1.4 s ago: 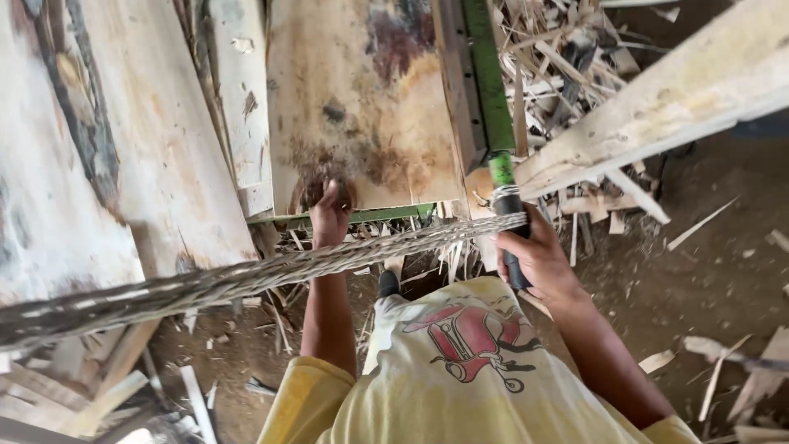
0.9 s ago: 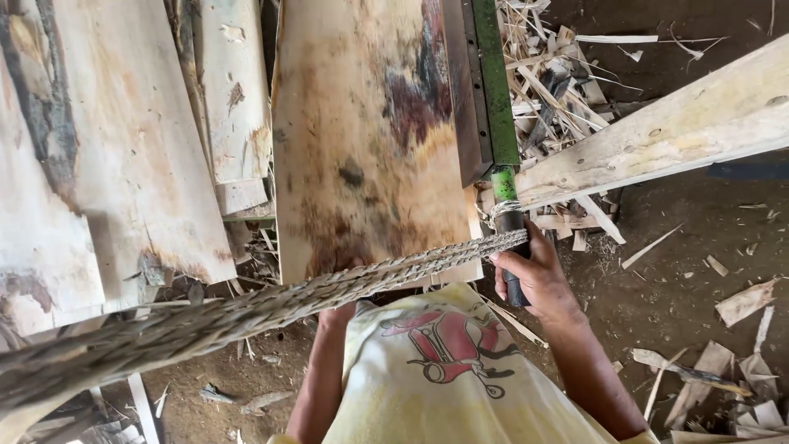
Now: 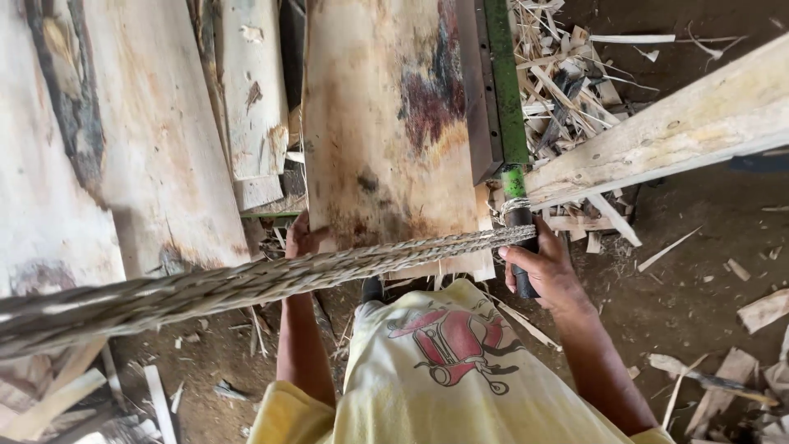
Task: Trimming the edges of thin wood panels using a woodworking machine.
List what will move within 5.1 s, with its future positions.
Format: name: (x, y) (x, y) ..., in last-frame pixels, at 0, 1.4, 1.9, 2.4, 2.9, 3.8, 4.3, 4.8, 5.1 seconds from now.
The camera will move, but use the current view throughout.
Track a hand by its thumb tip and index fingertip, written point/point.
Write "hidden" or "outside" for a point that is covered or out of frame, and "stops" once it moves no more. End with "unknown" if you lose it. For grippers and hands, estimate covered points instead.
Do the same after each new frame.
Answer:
thin wood panel with dark and purple stains: (388, 136) (379, 105) (383, 107) (385, 104) (380, 105) (360, 110) (358, 118) (370, 110) (390, 120)
green cutter blade lever with black handle: (505, 111) (510, 110) (514, 109) (510, 110) (518, 110) (502, 122) (479, 144) (492, 126) (500, 126)
left hand: (321, 226)/(326, 207) (313, 226)/(308, 204) (314, 218)/(310, 199) (323, 228)/(318, 211) (317, 234)/(310, 218) (321, 240)/(313, 230) (321, 247)/(314, 231) (332, 220)/(327, 212) (333, 207)/(327, 204)
right hand: (504, 248)/(509, 221) (493, 261)/(499, 226) (499, 261)/(502, 234) (500, 261)/(506, 228) (505, 266)/(511, 232) (499, 276)/(507, 239) (480, 277)/(493, 246) (483, 260)/(494, 232) (495, 258)/(505, 234)

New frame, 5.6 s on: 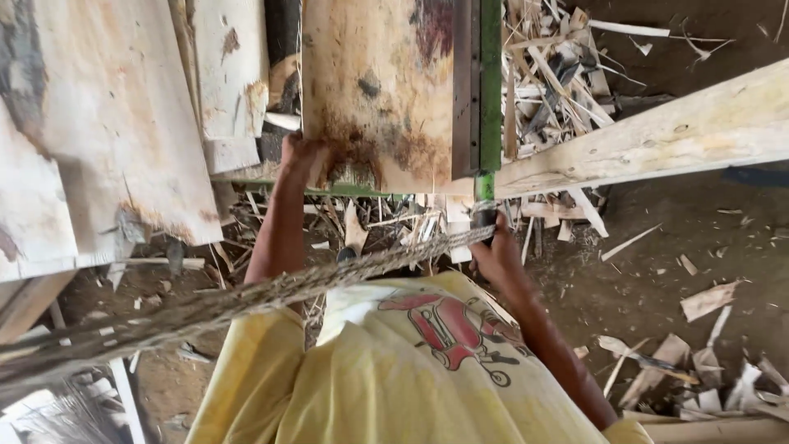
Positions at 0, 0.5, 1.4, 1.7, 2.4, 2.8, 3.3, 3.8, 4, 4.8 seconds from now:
thin wood panel with dark and purple stains: (378, 80) (381, 90) (395, 106) (396, 88) (397, 57) (386, 73) (392, 96) (402, 52) (401, 35) (410, 77)
green cutter blade lever with black handle: (486, 105) (476, 108) (515, 86) (526, 88) (514, 91) (494, 93) (475, 114) (489, 125) (485, 115) (504, 131)
left hand: (322, 143)/(320, 138) (336, 145)/(330, 137) (302, 225)/(329, 217) (303, 203)/(322, 190) (342, 197)/(353, 182) (330, 202)/(335, 183) (339, 210)/(341, 192) (355, 150)/(353, 134) (356, 142)/(352, 127) (365, 154)/(358, 133)
right hand: (472, 241)/(487, 219) (461, 238)/(474, 220) (485, 235)/(492, 212) (491, 237)/(496, 215) (474, 241)/(489, 208) (469, 240)/(487, 207) (451, 244)/(465, 226) (470, 254)/(487, 236) (464, 254)/(485, 231) (479, 264)/(494, 247)

